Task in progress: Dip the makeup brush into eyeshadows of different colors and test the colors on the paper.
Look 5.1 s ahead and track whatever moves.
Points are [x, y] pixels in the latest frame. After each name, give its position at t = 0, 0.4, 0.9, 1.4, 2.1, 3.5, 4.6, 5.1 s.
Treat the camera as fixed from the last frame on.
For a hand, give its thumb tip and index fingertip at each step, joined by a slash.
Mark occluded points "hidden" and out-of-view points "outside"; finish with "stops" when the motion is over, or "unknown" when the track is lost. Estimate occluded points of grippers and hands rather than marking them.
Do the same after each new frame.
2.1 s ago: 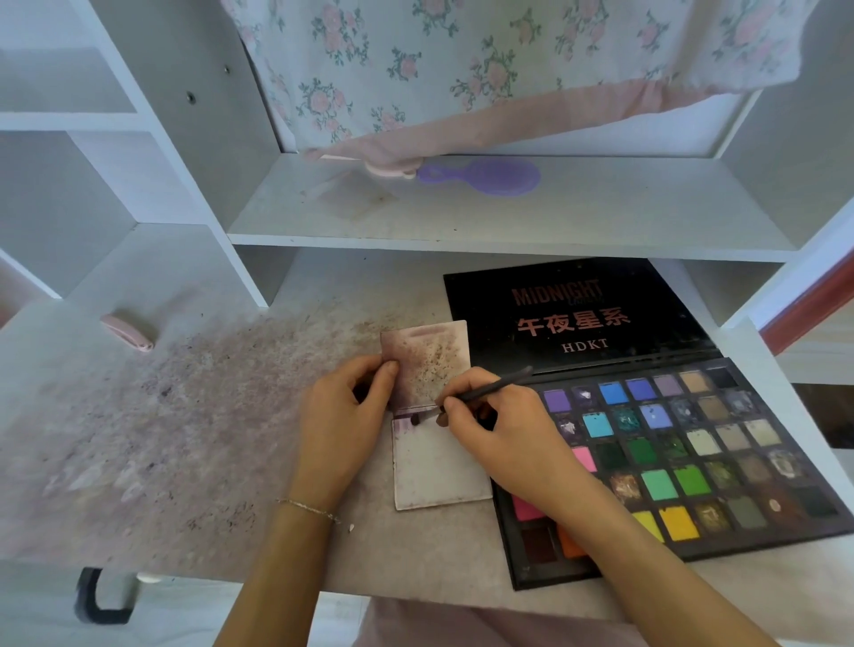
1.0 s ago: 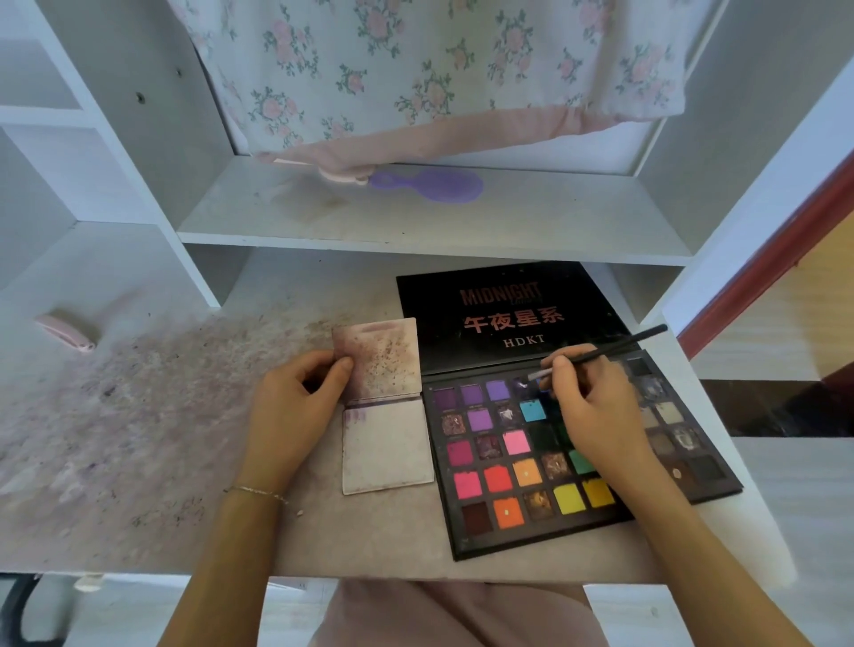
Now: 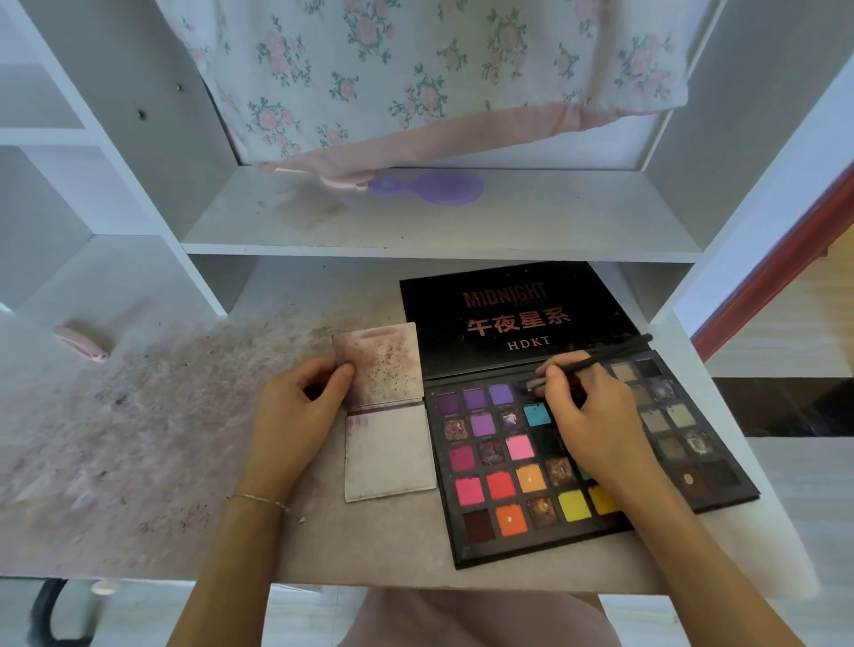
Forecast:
black makeup brush: [587, 362] [593, 359] [479, 371] [428, 391] [424, 396] [439, 379] [620, 368] [625, 367]
right hand: [543, 366]/[537, 379] [552, 363]/[546, 374] [439, 377]/[446, 383] [393, 392]/[395, 403] [390, 399]/[393, 409] [407, 381]/[395, 383] [569, 370]/[567, 369] [575, 367]/[572, 369]

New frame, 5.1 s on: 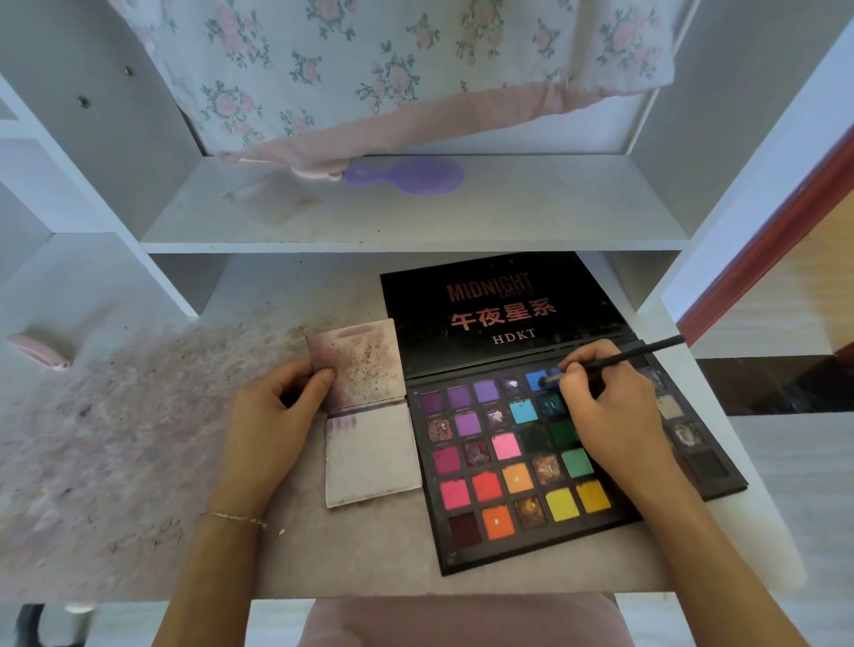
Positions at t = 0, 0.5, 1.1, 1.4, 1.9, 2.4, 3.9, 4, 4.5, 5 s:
black makeup brush: [612, 360] [604, 362] [433, 374] [420, 377] [415, 388] [415, 388] [467, 365] [502, 361] [654, 350] [634, 359]
left hand: [328, 370]/[338, 364] [329, 370]/[339, 358] [329, 370]/[341, 361] [330, 369]/[340, 360] [328, 370]/[339, 368] [328, 369]/[339, 363] [327, 369]/[338, 360] [327, 368]/[338, 358] [329, 360]/[341, 354] [327, 362]/[333, 341]
right hand: [561, 361]/[558, 364] [551, 364]/[550, 367] [399, 381]/[391, 383] [386, 386]/[386, 387] [383, 396]/[384, 400] [383, 395]/[387, 400] [437, 363]/[415, 363] [464, 360]/[441, 359] [601, 348]/[594, 350] [586, 360]/[582, 360]

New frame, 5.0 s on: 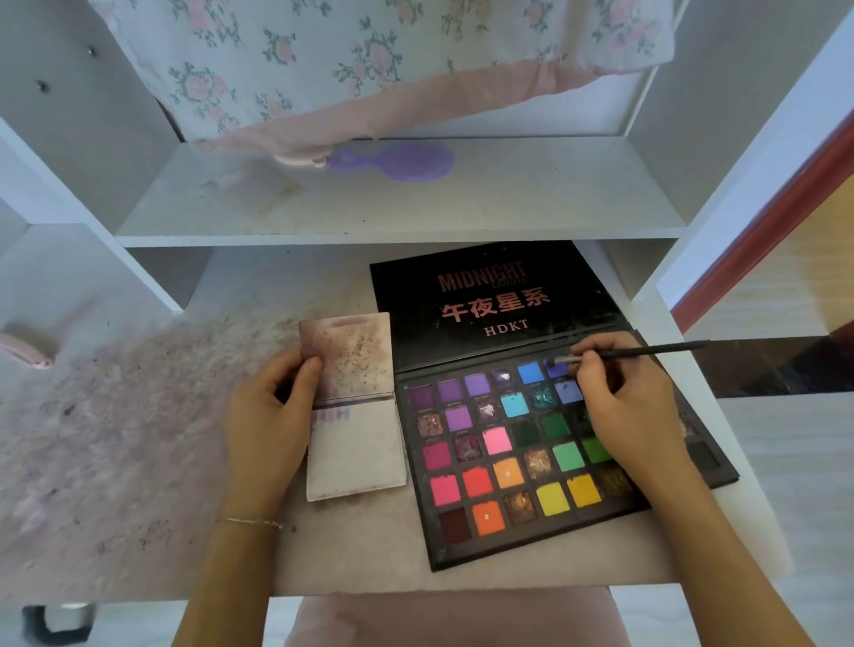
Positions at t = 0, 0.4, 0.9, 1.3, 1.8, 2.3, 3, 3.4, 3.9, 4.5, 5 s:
black makeup brush: [627, 352] [630, 353] [634, 353] [595, 346] [423, 380] [412, 384] [409, 387] [408, 391] [409, 389] [411, 386] [440, 367]
right hand: [579, 353]/[575, 353] [581, 355]/[578, 356] [584, 355]/[582, 361] [540, 351]/[537, 347] [386, 388]/[383, 393] [377, 393]/[374, 397] [373, 397]/[371, 400] [373, 399]/[372, 405] [374, 398]/[372, 403] [376, 395]/[374, 398] [407, 365]/[382, 362]

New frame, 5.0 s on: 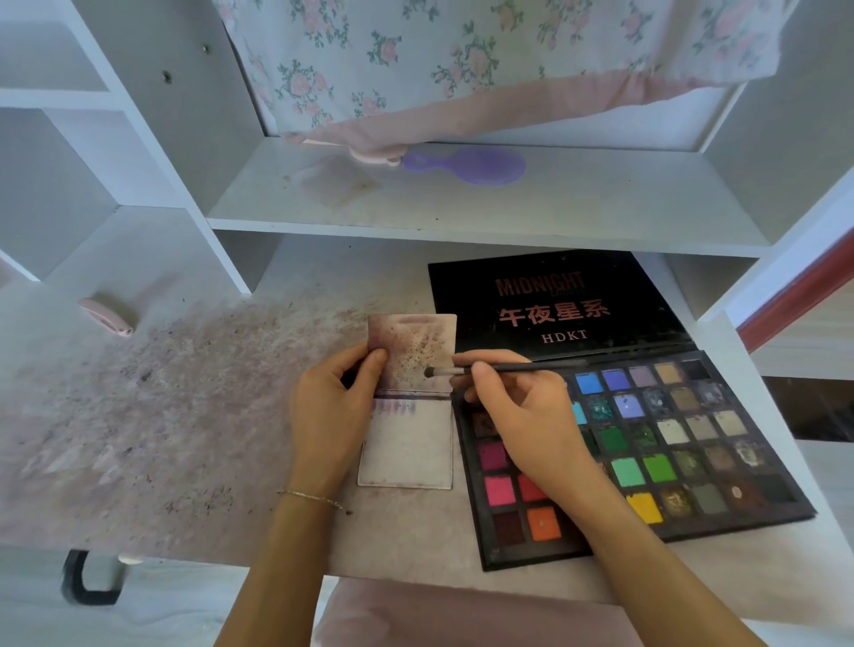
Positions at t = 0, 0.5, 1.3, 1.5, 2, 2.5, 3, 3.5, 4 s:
black makeup brush: [504, 367] [704, 379] [721, 386] [724, 386] [718, 386] [499, 382] [484, 386] stops
left hand: [379, 349]/[379, 327] [376, 347]/[379, 333] [378, 349]/[381, 337] [379, 350]/[380, 336] [377, 351]/[381, 336] [379, 352]/[388, 342] stops
right hand: [470, 363]/[447, 357] [648, 359]/[645, 353] [677, 377]/[673, 373] [678, 379]/[669, 373] [656, 375]/[660, 372] [462, 383]/[459, 386] [448, 387]/[447, 390] stops

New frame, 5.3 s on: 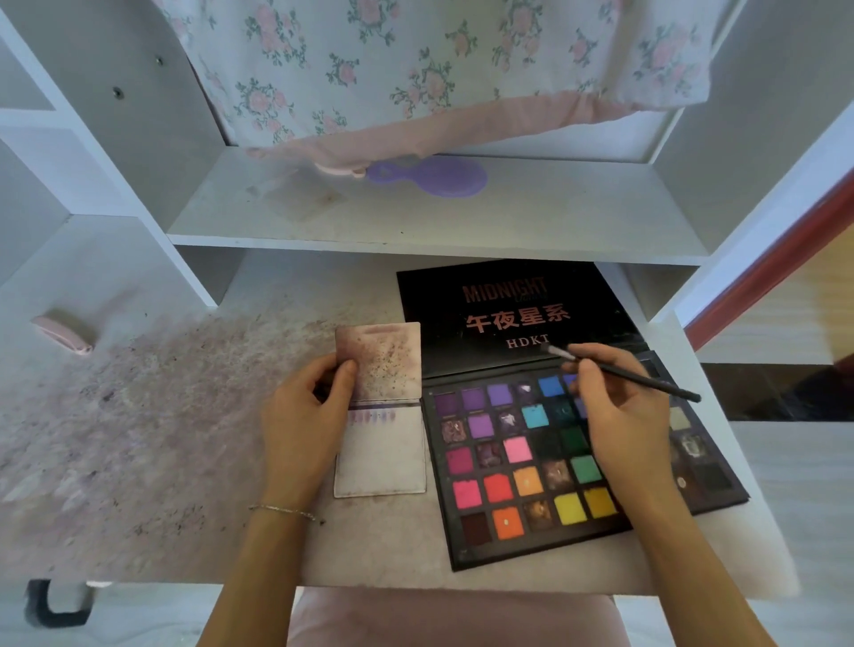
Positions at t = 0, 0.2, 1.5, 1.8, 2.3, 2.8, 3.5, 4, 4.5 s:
black makeup brush: [622, 372] [697, 377] [692, 373] [623, 371] [468, 390] [457, 396] stops
right hand: [579, 359]/[571, 347] [646, 364]/[640, 357] [649, 365]/[643, 368] [575, 365]/[574, 367] [430, 395]/[432, 400] [420, 402]/[419, 404] [420, 404]/[416, 405] [418, 406]/[417, 408] [419, 409]/[420, 414]

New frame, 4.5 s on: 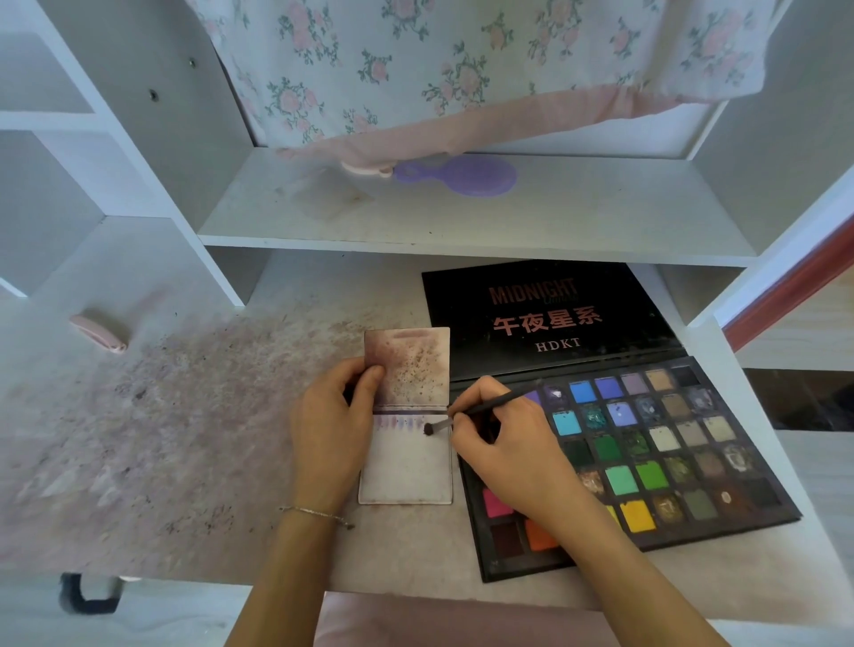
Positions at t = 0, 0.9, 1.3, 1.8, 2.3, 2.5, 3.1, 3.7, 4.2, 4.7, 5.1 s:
black makeup brush: [483, 407] [744, 398] [766, 401] [749, 399] [765, 402] [704, 392] [505, 402] [496, 405] [497, 407] [517, 403] [590, 471]
right hand: [447, 413]/[449, 419] [691, 376]/[689, 368] [724, 384]/[726, 376] [711, 387]/[714, 382] [712, 385]/[718, 382] [642, 381]/[648, 378] [466, 401]/[464, 406] [459, 406]/[456, 411] [458, 411]/[458, 417] [478, 400]/[470, 405] [543, 449]/[523, 443]

